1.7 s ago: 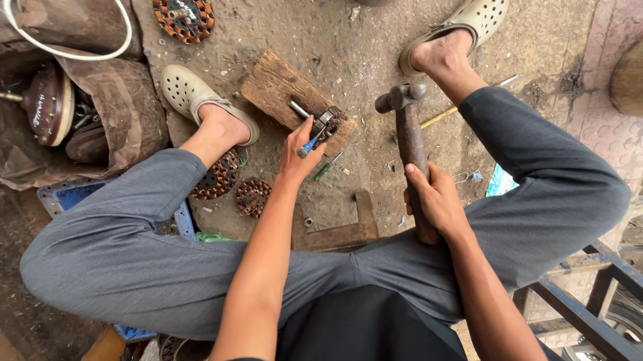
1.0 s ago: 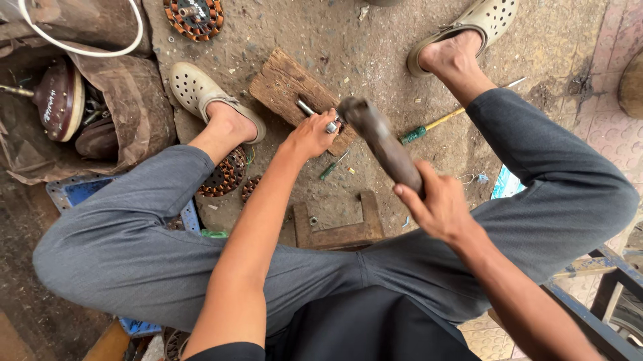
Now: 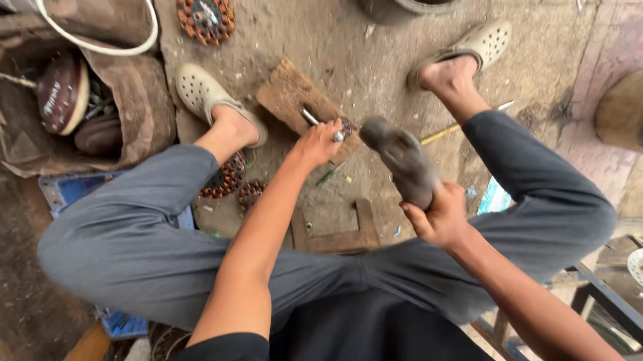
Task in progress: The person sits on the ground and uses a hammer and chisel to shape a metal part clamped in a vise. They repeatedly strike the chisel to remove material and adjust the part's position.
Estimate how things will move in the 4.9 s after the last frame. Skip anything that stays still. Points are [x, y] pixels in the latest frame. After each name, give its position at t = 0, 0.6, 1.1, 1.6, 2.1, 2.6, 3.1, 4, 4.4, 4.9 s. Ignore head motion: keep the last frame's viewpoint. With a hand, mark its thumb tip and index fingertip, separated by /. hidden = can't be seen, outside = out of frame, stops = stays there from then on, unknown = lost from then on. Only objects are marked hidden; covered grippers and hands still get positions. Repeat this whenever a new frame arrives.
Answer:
ball-peen hammer with dark wooden handle: [410, 170] [426, 170] [391, 125] [359, 117] stops
blue-handled chisel: [339, 136] [334, 129] [331, 132] hidden hidden hidden [390, 134] [348, 128] [327, 125] [390, 126]
small motor stator with steel shaft: [323, 126] [331, 128] [330, 130] [314, 124] [319, 131] [321, 134] [338, 136] [322, 141] [326, 140] [334, 139]
left hand: [339, 140]/[339, 123] [341, 133]/[335, 126] [338, 138]/[336, 119] [315, 118]/[320, 127] [316, 126]/[325, 139] [318, 123]/[326, 137] [321, 120]/[324, 135] [327, 156]/[322, 133] stops
right hand: [398, 199]/[397, 173] [420, 185]/[420, 196] [384, 140]/[402, 144] [309, 118]/[325, 135] [327, 107]/[331, 123] [326, 109]/[334, 121] [412, 117]/[419, 131] [330, 119]/[340, 131] [303, 69]/[312, 85] [408, 101]/[413, 118]

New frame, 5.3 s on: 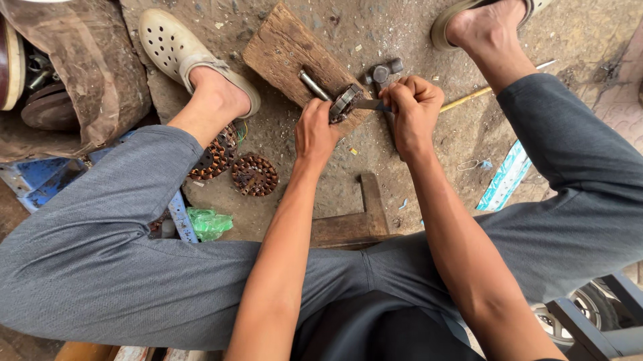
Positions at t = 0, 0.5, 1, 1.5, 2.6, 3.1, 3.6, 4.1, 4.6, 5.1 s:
ball-peen hammer with dark wooden handle: [389, 110] [389, 110] [389, 110] [389, 110] [389, 110] [389, 110] [384, 107] [410, 108] [401, 164] [424, 167]
blue-handled chisel: [382, 104] [358, 111] hidden hidden hidden hidden [344, 126] [335, 110] [341, 107] [346, 104]
small motor stator with steel shaft: [343, 102] [340, 105] [334, 108] [347, 108] [341, 99] [318, 89] [340, 98] [337, 95] [332, 89] [329, 89]
left hand: [329, 121]/[327, 101] [331, 124]/[328, 103] [332, 122]/[330, 103] [337, 125]/[333, 106] [333, 130]/[327, 97] [352, 104]/[351, 100] [344, 112]/[337, 93] [344, 99]/[338, 84] [343, 103]/[340, 75] [345, 100]/[343, 75]
right hand: [393, 83]/[404, 106] [365, 92]/[383, 115] [341, 86]/[352, 97] [321, 41]/[338, 47] [362, 106]/[379, 110] [341, 112]/[339, 109] [373, 122]/[393, 111] [393, 106]/[408, 113] [407, 184]/[424, 160] [417, 182]/[435, 152]

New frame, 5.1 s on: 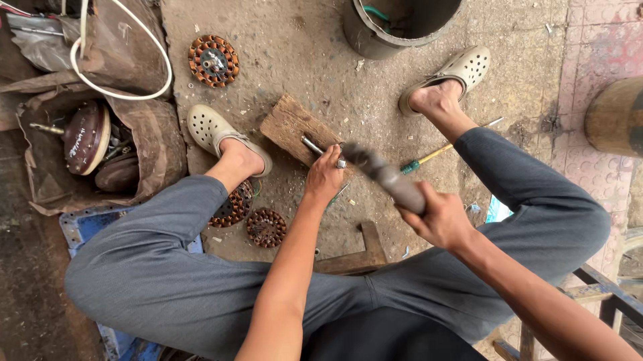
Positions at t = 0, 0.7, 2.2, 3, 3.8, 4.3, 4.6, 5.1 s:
ball-peen hammer with dark wooden handle: [395, 185] [393, 158] [370, 157] [370, 157] [370, 157] [383, 166] [387, 144] [364, 168]
blue-handled chisel: [341, 163] [319, 155] [367, 178] [351, 162] [341, 166] [325, 170] [326, 167] [333, 161]
left hand: [340, 160]/[336, 143] [339, 155]/[337, 145] [327, 178]/[325, 177] [322, 163]/[319, 157] [343, 167]/[336, 149] [333, 166]/[332, 157] [335, 165]/[333, 154] [342, 158]/[334, 170]
right hand: [400, 209]/[411, 185] [378, 161]/[397, 164] [376, 185]/[373, 176] [353, 169]/[359, 166] [339, 168]/[341, 154] [374, 183]/[396, 173] [385, 153]/[392, 169] [375, 185]/[396, 181]

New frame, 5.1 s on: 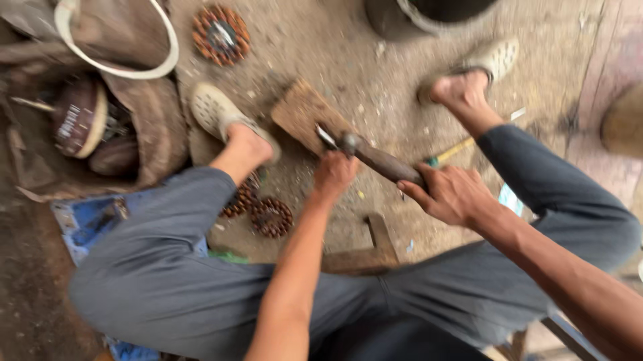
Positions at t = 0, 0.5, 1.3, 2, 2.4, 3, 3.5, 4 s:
ball-peen hammer with dark wooden handle: [387, 166] [401, 148] stops
blue-handled chisel: [346, 152] [353, 146] [362, 161] [388, 176] [400, 162] [380, 160] [367, 160] [358, 165]
small motor stator with steel shaft: [335, 142] [344, 141] [351, 146] [349, 154] [353, 154] stops
left hand: [355, 149]/[345, 161] [358, 151]/[354, 146] [347, 166]/[345, 165] [345, 174]/[334, 152] [341, 170]/[339, 155] [341, 168]/[342, 153] stops
right hand: [398, 185]/[418, 181] [413, 174]/[438, 180] [392, 154]/[386, 142] [393, 181]/[392, 170] [403, 165]/[402, 157] [383, 161]/[381, 154] [372, 156]/[372, 153] [364, 169]/[364, 168]

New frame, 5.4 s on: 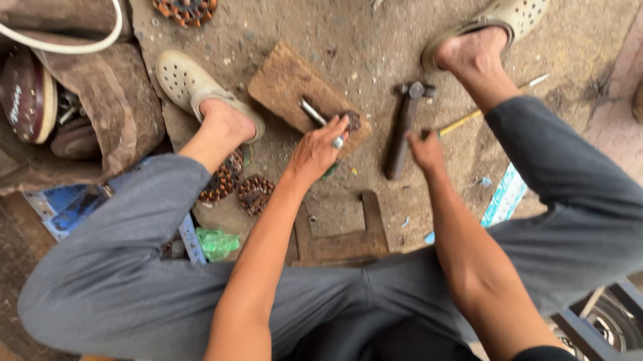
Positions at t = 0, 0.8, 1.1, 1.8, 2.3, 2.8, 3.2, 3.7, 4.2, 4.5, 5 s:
ball-peen hammer with dark wooden handle: [404, 128] [393, 160] [413, 157] [425, 175] [432, 165] [396, 167] [404, 153] [410, 168] [376, 165] [424, 133] [396, 138]
blue-handled chisel: [339, 141] [348, 133] [355, 126] [349, 130] [353, 122] [347, 125] [349, 127] [348, 128] [346, 128] [345, 127] [341, 125]
small motor stator with steel shaft: [340, 122] [327, 118] [336, 116] [344, 117] [342, 116] [331, 112] [337, 116] [338, 117] [328, 112] [348, 121] [343, 122]
left hand: [344, 136]/[347, 119] [348, 138]/[348, 116] [353, 134]/[355, 109] [347, 132]/[353, 112] [352, 128]/[350, 105] [350, 128]/[347, 104] [350, 131]/[355, 104] [354, 130]/[352, 118] [356, 131]/[350, 122] [335, 147]/[342, 108] [332, 139]/[331, 120]
right hand: [395, 119]/[415, 120] [409, 201]/[416, 190] [420, 200]/[432, 197] [421, 210]/[424, 199] [443, 211]/[445, 193] [412, 203]/[426, 188] [418, 188]/[433, 187] [410, 199]/[417, 185] [393, 198]/[410, 183] [427, 158]/[432, 158] [374, 134]/[383, 98]

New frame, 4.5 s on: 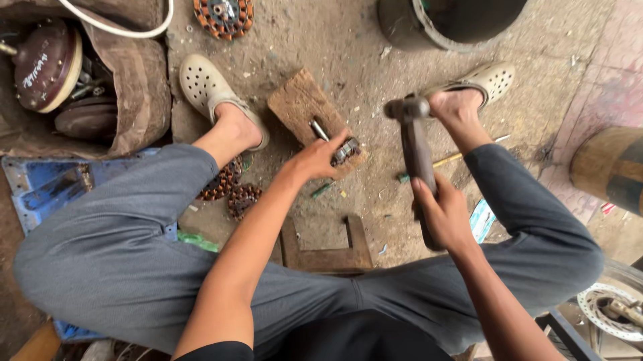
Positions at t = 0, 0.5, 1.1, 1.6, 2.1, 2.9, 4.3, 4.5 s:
ball-peen hammer with dark wooden handle: [418, 162] [394, 164] [394, 164] [394, 164] [394, 164] [394, 164] [401, 151] [419, 158]
blue-handled chisel: [341, 154] [338, 152] [346, 148] [385, 186] [357, 172] hidden [335, 173] [338, 163]
left hand: [330, 170]/[339, 137] [328, 163]/[329, 146] [323, 170]/[328, 153] [325, 182]/[323, 162] [323, 176]/[323, 159] [327, 169]/[329, 161] [335, 174]/[346, 159] [336, 169]/[350, 152]
right hand: [417, 184]/[419, 187] [370, 161]/[381, 132] [348, 140]/[342, 134] [398, 201]/[399, 191] [369, 186]/[363, 175] [359, 175]/[347, 165] [394, 138]/[387, 155] [415, 173]/[410, 176]

